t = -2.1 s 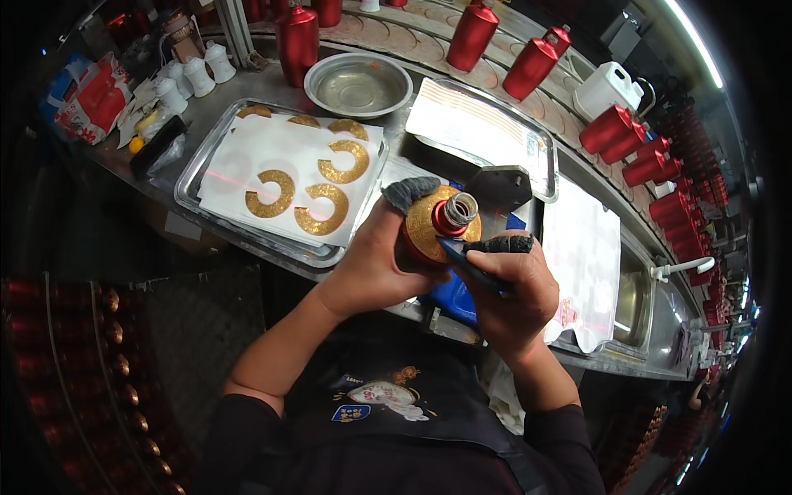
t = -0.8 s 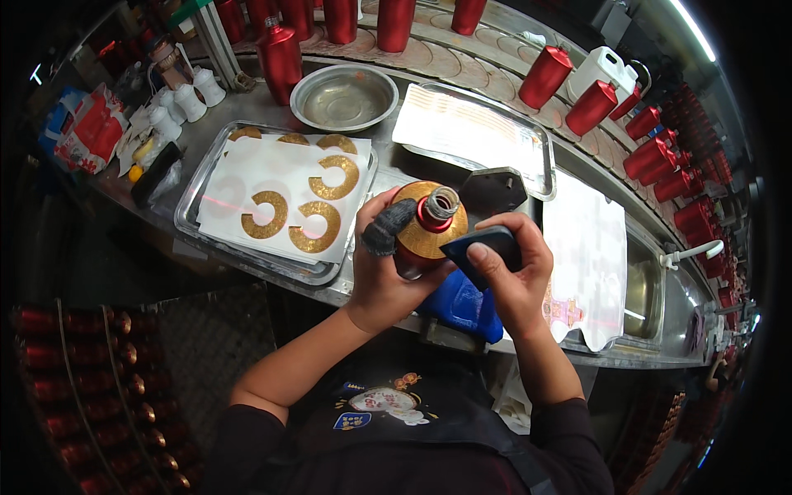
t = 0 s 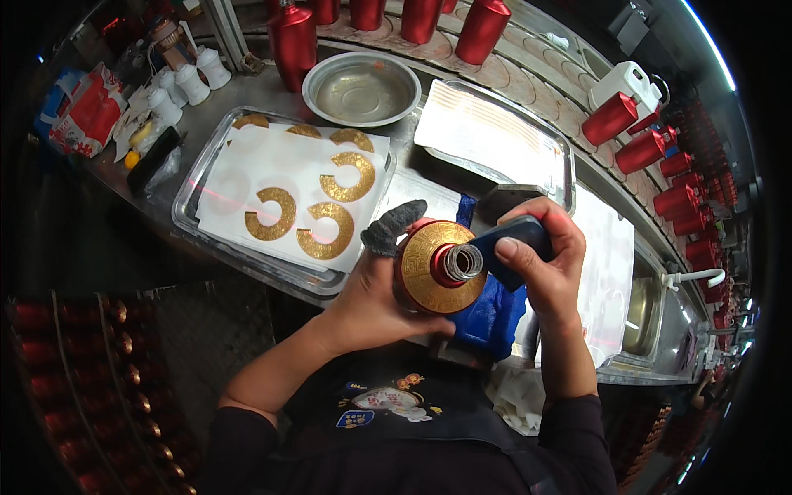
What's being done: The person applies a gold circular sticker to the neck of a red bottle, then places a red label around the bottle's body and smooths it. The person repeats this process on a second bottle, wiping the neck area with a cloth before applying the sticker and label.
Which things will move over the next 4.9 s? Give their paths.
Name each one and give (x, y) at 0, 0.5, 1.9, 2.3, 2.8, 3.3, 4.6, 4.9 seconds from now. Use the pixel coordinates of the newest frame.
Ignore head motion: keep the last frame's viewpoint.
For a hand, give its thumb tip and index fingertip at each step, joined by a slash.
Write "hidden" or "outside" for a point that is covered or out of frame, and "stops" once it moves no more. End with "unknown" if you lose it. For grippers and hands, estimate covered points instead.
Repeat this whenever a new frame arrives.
red bottle with gold shoulder: (436, 269) (437, 273) (460, 249) (512, 296) (514, 283) stops
dark blue scraper card: (511, 247) (444, 179) (527, 313) (526, 339) hidden hidden (626, 304) (586, 341)
thin gold strip sticker: hidden hidden hidden hidden hidden hidden (624, 236) (524, 338)
left hand: (448, 326)/(423, 212) (439, 330)/(436, 227) (477, 261)/(420, 166) (540, 274)/(489, 229) (522, 284)/(477, 223) (501, 259)/(468, 187) (625, 219)/(630, 184) (513, 329)/(514, 291)
right hand: (496, 241)/(501, 217) (424, 202)/(428, 175) (523, 313)/(531, 289) (503, 351)/(522, 307) (487, 361)/(527, 296) (493, 362)/(530, 300) (616, 246)/(612, 235) (535, 342)/(533, 345)

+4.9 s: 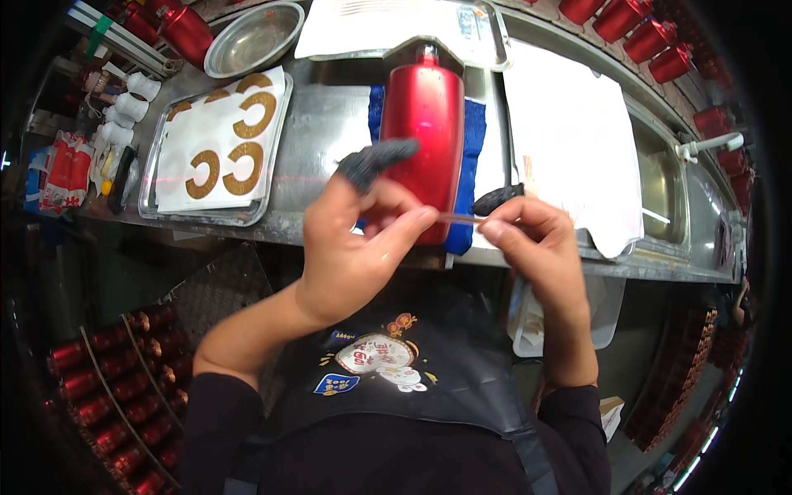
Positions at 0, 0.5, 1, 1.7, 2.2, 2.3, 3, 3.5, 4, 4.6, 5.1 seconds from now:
dark blue scraper card: (563, 212) (464, 307) (465, 308) (468, 310) (469, 309) (469, 310) (466, 313) (465, 310) (467, 303) (467, 298) (477, 317)
thin gold strip sticker: (459, 219) (420, 233) (423, 231) (421, 232) (423, 232) (420, 232) (426, 233) (426, 232) (432, 232) (442, 233) (427, 238)
left hand: (429, 207)/(408, 156) (389, 221)/(371, 198) (394, 215)/(379, 154) (378, 209)/(372, 155) (389, 214)/(375, 157) (383, 212)/(374, 158) (394, 217)/(378, 161) (393, 264)/(390, 235) (395, 261)/(391, 234) (420, 242)/(428, 206) (391, 266)/(386, 231)
right hand: (487, 225)/(489, 230) (449, 238)/(457, 245) (452, 238)/(458, 245) (457, 240)/(462, 246) (460, 239)/(465, 246) (459, 240)/(464, 247) (458, 241)/(465, 247) (458, 240)/(464, 248) (460, 238)/(466, 246) (453, 237)/(458, 241) (462, 247)/(469, 254)

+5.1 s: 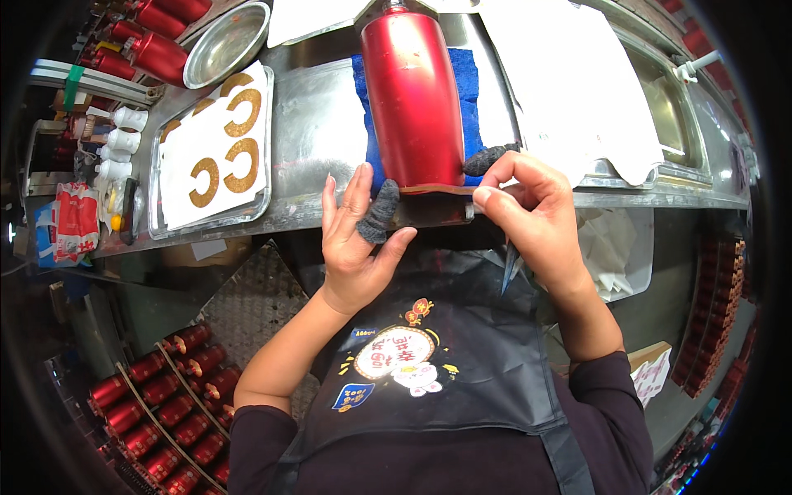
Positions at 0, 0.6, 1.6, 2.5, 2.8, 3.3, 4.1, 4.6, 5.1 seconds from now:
dark blue scraper card: (510, 266) (507, 249) (515, 250) (510, 252) (509, 248) (505, 252) (509, 244) (505, 257) (509, 250)
thin gold strip sticker: (438, 189) (427, 187) (442, 188) (433, 189) (447, 185) (425, 190) (454, 182) (425, 189) (436, 186)
left hand: (409, 232)/(395, 195) (431, 211)/(434, 190) (412, 218)/(414, 192) (401, 221)/(388, 188) (415, 211)/(421, 192) (401, 217)/(379, 168) (423, 206)/(431, 184) (405, 217)/(380, 169) (407, 218)/(411, 188)

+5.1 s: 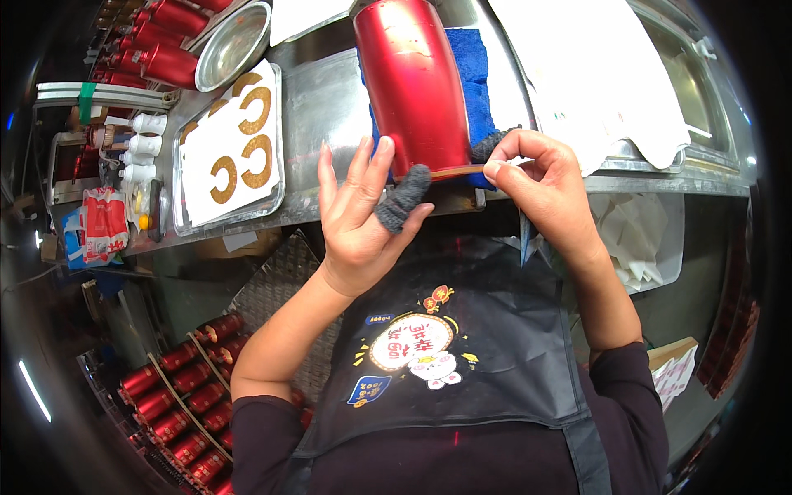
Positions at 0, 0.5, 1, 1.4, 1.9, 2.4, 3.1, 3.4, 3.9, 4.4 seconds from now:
dark blue scraper card: (525, 239) (513, 245) (519, 245) (514, 236) (470, 260) (462, 251) (466, 260) (458, 259) (457, 256) (459, 246)
thin gold strip sticker: (447, 173) (431, 179) (441, 175) (439, 174) (418, 181) (415, 180) (412, 184) (414, 181) (412, 181) (418, 175)
left hand: (420, 206)/(420, 176) (426, 196)/(395, 141) (416, 216)/(401, 180) (440, 191)/(451, 162) (408, 216)/(386, 175) (415, 217)/(398, 181) (396, 189)/(380, 138) (403, 183)/(387, 139) (406, 180)/(389, 139) (420, 218)/(406, 190)
right hand: (488, 167)/(495, 176) (472, 176)/(478, 179) (482, 172)/(487, 176) (477, 166)/(482, 171) (436, 182)/(473, 149) (434, 169)/(471, 137) (438, 181)/(462, 141) (429, 175)/(465, 139) (434, 172)/(464, 141) (441, 164)/(462, 137)

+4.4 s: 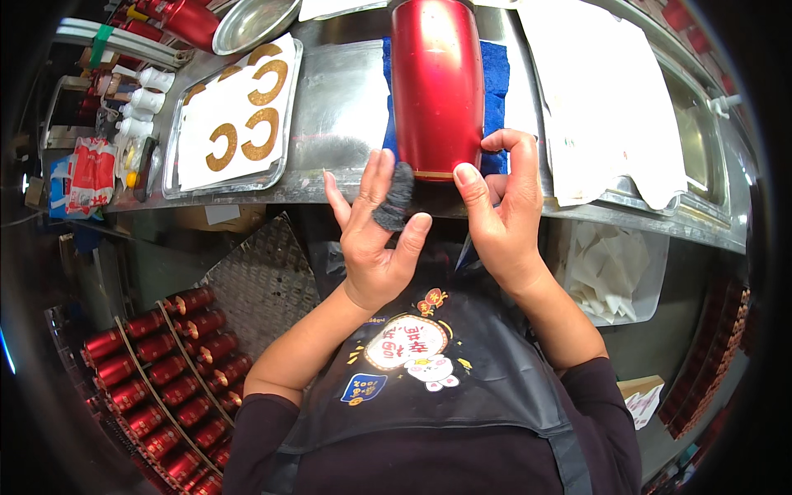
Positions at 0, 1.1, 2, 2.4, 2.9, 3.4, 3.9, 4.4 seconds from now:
dark blue scraper card: (464, 252) (475, 285) hidden hidden (620, 203) (621, 86) (643, 145) (671, 106)
thin gold strip sticker: (433, 176) hidden (442, 176) (459, 180) (461, 179) (464, 187) stops
gold-lettered label decal: hidden hidden (618, 162) (618, 162) (581, 152) (598, 83) (586, 61) (616, 59)
left hand: (427, 219)/(417, 188) (452, 173)/(462, 149) (428, 171)/(409, 111) (447, 171)/(454, 114) (441, 177)/(435, 109) (436, 190)/(437, 120) (448, 199)/(440, 130) (448, 201)/(431, 128)
right hand: (460, 169)/(484, 146) (480, 214)/(472, 195) (478, 219)/(470, 199) (474, 225)/(466, 203) (609, 151)/(629, 155) (590, 54)/(615, 54) (613, 101)/(630, 100) (648, 79)/(659, 62)

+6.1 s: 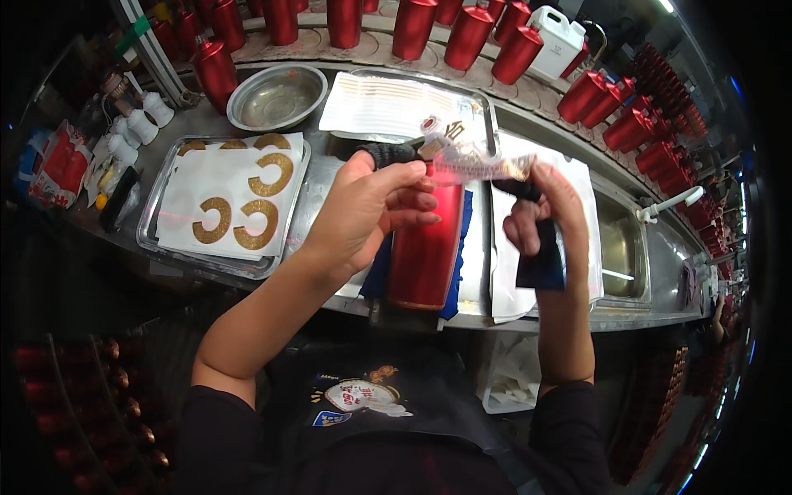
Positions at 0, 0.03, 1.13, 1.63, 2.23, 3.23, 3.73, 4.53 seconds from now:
dark blue scraper card: (541, 260) (530, 275) (483, 341) (481, 349) hidden hidden hidden hidden
gold-lettered label decal: (464, 152) (459, 172) (423, 236) stops
left hand: (414, 148)/(408, 161) (410, 163)/(397, 169) (369, 254)/(356, 230) (398, 304)/(405, 292) (408, 261)/(412, 208) (418, 268)/(421, 203) (426, 280)/(425, 208) (403, 310)/(394, 208)
right hand: (538, 154)/(514, 167) (529, 177)/(506, 190) (479, 277)/(475, 285) (489, 289)/(490, 281) (450, 273)/(456, 233) (425, 267)/(434, 208) (430, 260)/(439, 198) (441, 279)/(460, 207)

